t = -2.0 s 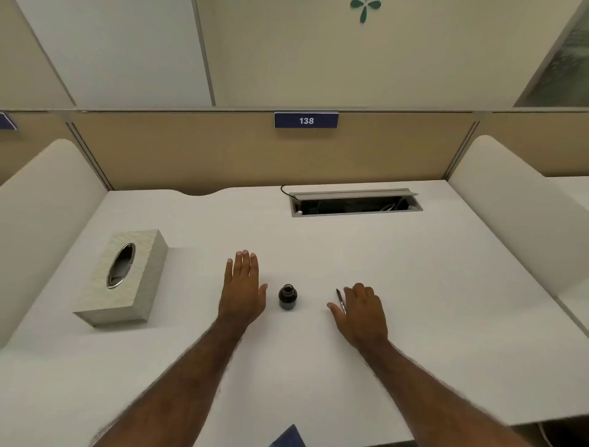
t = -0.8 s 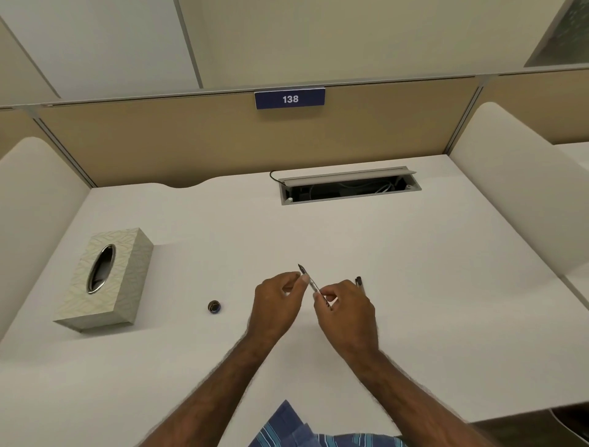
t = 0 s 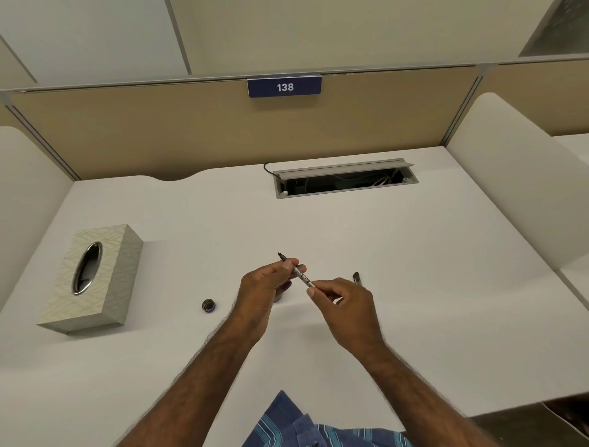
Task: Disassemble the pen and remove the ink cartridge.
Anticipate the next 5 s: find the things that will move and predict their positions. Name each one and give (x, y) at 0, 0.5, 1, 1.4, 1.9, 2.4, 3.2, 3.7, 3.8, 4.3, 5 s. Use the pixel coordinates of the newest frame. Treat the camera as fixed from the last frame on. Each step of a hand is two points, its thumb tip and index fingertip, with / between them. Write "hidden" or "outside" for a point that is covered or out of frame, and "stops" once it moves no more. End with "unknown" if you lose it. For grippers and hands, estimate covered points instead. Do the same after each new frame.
pen nib section with red-ended ink cartridge: (297, 272) (294, 270) (297, 271) (299, 273) (300, 275) (301, 278) (300, 281) (297, 278) (296, 277) (293, 279) (286, 287)
silver pen barrel: (308, 283) (306, 281) (310, 286) (310, 286) (313, 291) (314, 297) (314, 301) (315, 300) (319, 305) (337, 303) (337, 287)
left hand: (288, 265)/(297, 265) (286, 262)/(294, 264) (288, 262)/(296, 264) (291, 263)/(298, 265) (296, 266)/(302, 269) (296, 269)/(302, 271) (295, 272)/(300, 274) (292, 269)/(298, 270) (290, 268)/(296, 269) (284, 268)/(291, 270) (277, 276)/(283, 278)
right hand: (313, 290)/(312, 288) (310, 285)/(310, 294) (312, 289)/(313, 286) (314, 292)/(315, 286) (318, 293)/(316, 287) (321, 296)/(315, 296) (320, 298)/(312, 302) (320, 307)/(316, 307) (325, 310)/(321, 311) (339, 311)/(340, 311) (340, 296)/(339, 298)

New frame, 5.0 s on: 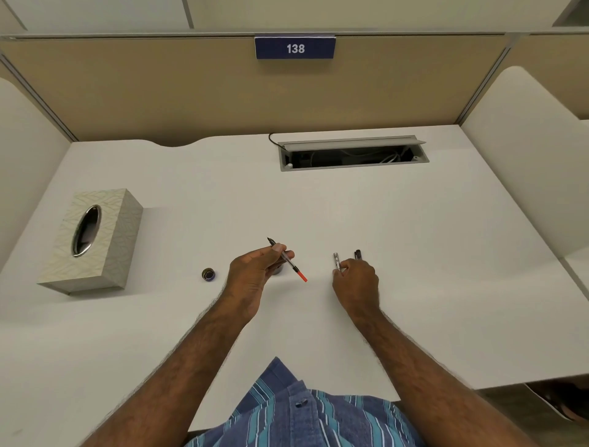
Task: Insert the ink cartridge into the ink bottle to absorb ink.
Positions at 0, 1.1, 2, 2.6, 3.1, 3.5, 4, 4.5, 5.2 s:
pen nib section with red-ended ink cartridge: (287, 260) (277, 253) (290, 250) (283, 246) (278, 246) (272, 245) stops
silver pen barrel: (338, 264) hidden (334, 277) stops
left hand: (278, 249)/(284, 251) (266, 244)/(273, 246) (251, 260)/(252, 250) (270, 258)/(271, 243) (275, 257)/(275, 244) (274, 252)/(272, 245) stops
right hand: (340, 272)/(340, 274) (293, 263)/(295, 268) (312, 254)/(312, 258) (305, 241)/(302, 242) (291, 236)/(291, 236) (276, 234)/(277, 235) (275, 233)/(277, 237) stops

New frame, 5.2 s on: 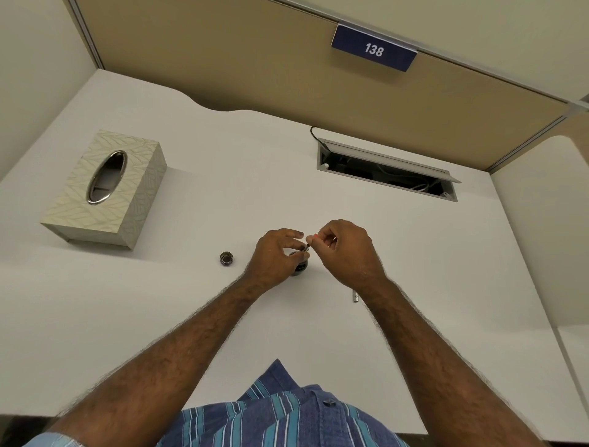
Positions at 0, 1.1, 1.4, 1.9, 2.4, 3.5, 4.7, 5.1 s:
right hand: (312, 236)/(320, 243) (315, 236)/(320, 243) (315, 237)/(317, 239) (313, 238)/(317, 240) (311, 239)/(314, 235) stops

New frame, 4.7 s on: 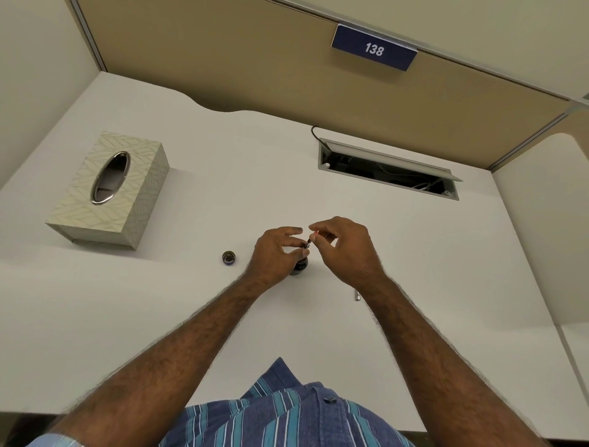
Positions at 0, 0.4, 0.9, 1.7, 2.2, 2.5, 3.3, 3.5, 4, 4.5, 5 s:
pen nib section with red-ended ink cartridge: (307, 245) (308, 245) (308, 245) (308, 246) (308, 246) (308, 246) (309, 245) (308, 245) (311, 249) (317, 251) (333, 245)
left hand: (305, 251)/(306, 245) (305, 251)/(306, 244) (306, 252)/(306, 245) (306, 252)/(306, 244) (306, 251)/(306, 244) (305, 253)/(305, 245) (307, 252)/(307, 245) (306, 251)/(306, 244) (303, 253)/(302, 237) (287, 251)/(292, 242) (287, 250)/(289, 247)
right hand: (315, 235)/(313, 230) (315, 235)/(315, 232) (315, 235)/(314, 230) (313, 234)/(317, 236) (313, 236)/(315, 234) (315, 235)/(316, 238) (317, 236)/(315, 233) (317, 234)/(316, 233) (321, 241)/(319, 240) (332, 244)/(330, 244) (356, 244)/(353, 243)

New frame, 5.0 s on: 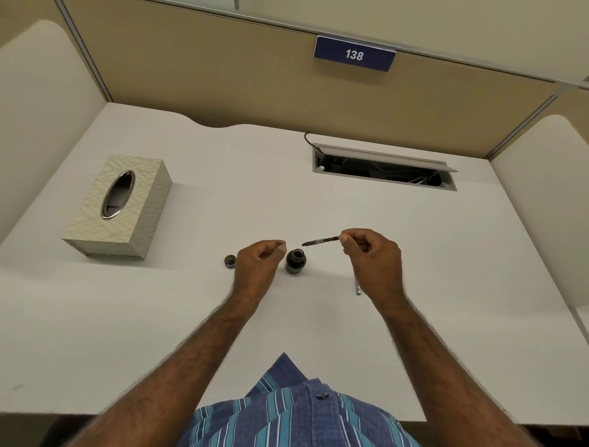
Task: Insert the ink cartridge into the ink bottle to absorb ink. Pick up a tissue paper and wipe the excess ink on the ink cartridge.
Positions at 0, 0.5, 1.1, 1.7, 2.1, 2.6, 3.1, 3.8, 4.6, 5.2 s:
pen nib section with red-ended ink cartridge: (326, 240) (332, 245) (324, 260) (269, 253) (223, 238) (202, 222) stops
left hand: (283, 248)/(285, 246) (324, 248)/(325, 244) (320, 255)/(320, 252) (261, 245)/(265, 245) (208, 227)/(212, 226) (108, 183)/(111, 181) (122, 192)/(118, 196) (117, 198)/(115, 198) (114, 194)/(116, 190) (83, 158)/(89, 158)
right hand: (347, 236)/(345, 236) (346, 257)/(343, 259) (343, 270)/(336, 267) (274, 256)/(270, 255) (225, 236)/(223, 239) (204, 222)/(202, 225) (203, 222)/(199, 222) (203, 220)/(200, 221) (204, 220)/(201, 222) (207, 221)/(205, 223)

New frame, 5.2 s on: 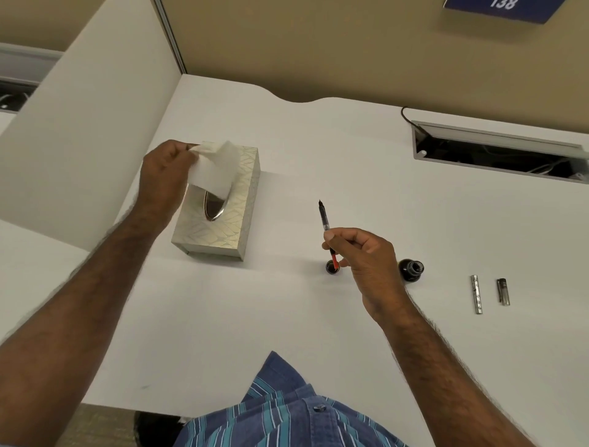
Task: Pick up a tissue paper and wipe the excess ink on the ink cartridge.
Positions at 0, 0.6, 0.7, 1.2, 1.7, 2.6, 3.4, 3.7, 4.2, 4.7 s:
pen nib section with red-ended ink cartridge: (329, 235) (363, 242) (379, 248) (442, 261) (471, 275) (469, 298) (486, 307) (475, 300) (501, 297) (483, 289)
left hand: (192, 156)/(199, 156) (288, 203)/(297, 207) (313, 215)/(325, 220) (386, 231)/(407, 232) (455, 253)/(470, 244) (454, 245)/(476, 248) (445, 249)/(465, 249) (426, 235)/(446, 233) (421, 240)/(439, 240) (444, 259)/(464, 248)
right hand: (332, 234)/(328, 236) (369, 247)/(365, 243) (382, 251)/(378, 246) (449, 266)/(442, 264) (477, 277)/(471, 274) (466, 291)/(465, 281) (466, 296)/(493, 302) (472, 299)/(478, 305) (502, 298)/(496, 300) (482, 286)/(480, 287)

